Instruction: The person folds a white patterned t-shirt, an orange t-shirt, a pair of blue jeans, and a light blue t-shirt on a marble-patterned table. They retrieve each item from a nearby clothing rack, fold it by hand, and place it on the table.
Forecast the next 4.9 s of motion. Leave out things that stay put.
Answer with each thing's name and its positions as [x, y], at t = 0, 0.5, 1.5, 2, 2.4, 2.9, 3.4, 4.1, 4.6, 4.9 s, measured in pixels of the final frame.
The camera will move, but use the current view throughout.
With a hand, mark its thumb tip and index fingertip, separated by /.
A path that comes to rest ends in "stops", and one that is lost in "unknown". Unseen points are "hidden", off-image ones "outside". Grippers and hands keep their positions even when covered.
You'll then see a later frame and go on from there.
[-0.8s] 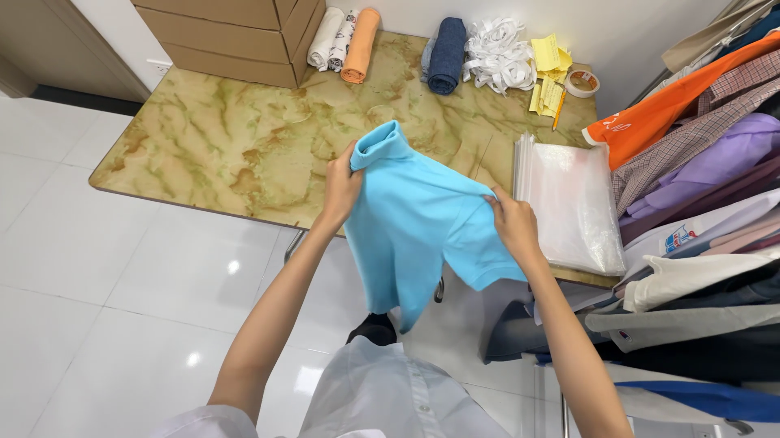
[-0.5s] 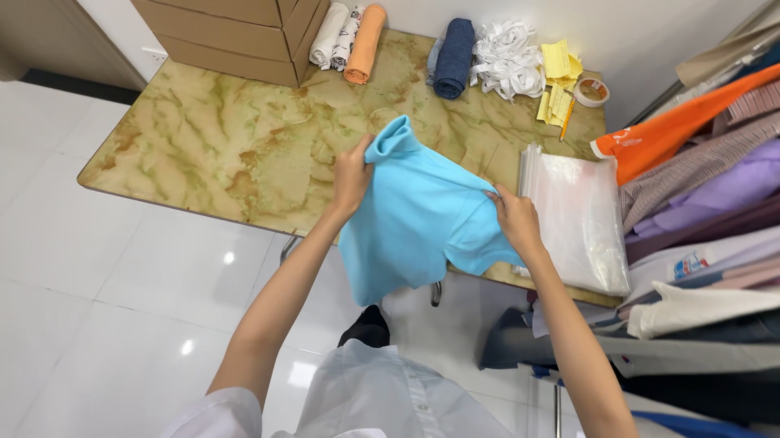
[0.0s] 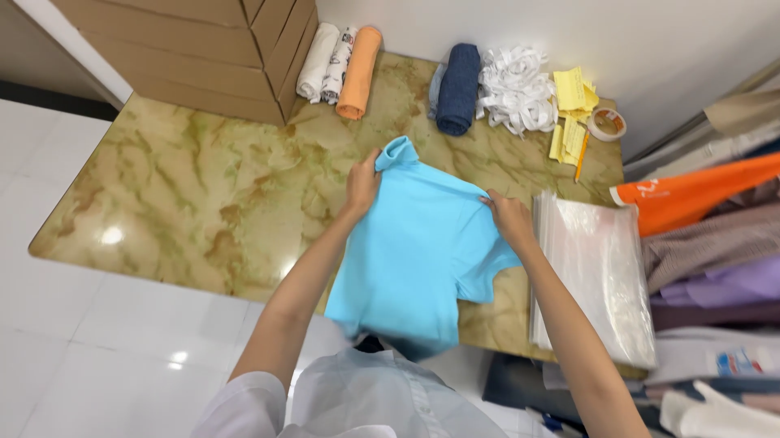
light blue t-shirt: [412, 249] [401, 231] [392, 227] [393, 222] [393, 209] [382, 243] [387, 247] [386, 238] [389, 236] [392, 243]
left hand: [377, 171]/[381, 152] [381, 135]/[374, 126] [382, 165]/[388, 169] [376, 132]/[369, 140] [344, 94]/[367, 123] [362, 179]/[368, 168] [367, 195]/[376, 169] [358, 180]/[362, 183] [367, 190]/[365, 183] [366, 209]/[373, 186]
right hand: [481, 199]/[487, 201] [460, 160]/[466, 158] [389, 184]/[408, 185] [438, 164]/[449, 167] [447, 160]/[451, 155] [449, 201]/[434, 193] [419, 202]/[418, 176] [426, 202]/[426, 201] [427, 203]/[428, 184] [420, 211]/[423, 193]

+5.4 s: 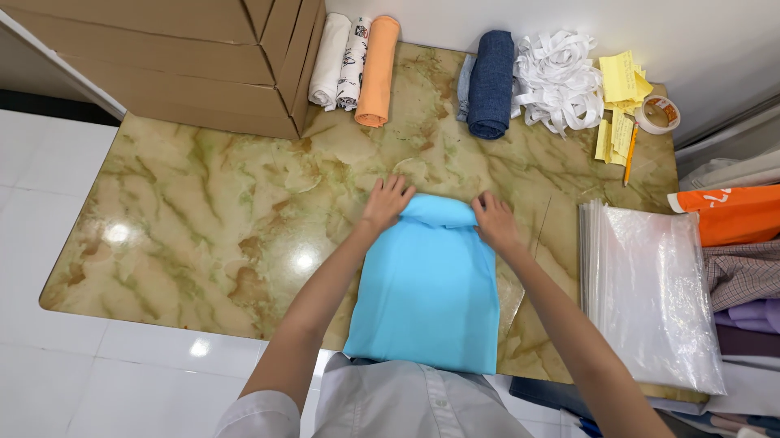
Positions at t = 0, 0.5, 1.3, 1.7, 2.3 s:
left hand: [397, 210]/[406, 194] [406, 221]/[413, 202] [404, 226]/[407, 200] [403, 205]/[412, 197] [421, 238]/[429, 205]
right hand: [476, 228]/[475, 206] [466, 234]/[470, 229] [463, 233]/[464, 207] [467, 228]/[470, 219] [438, 243]/[445, 205]

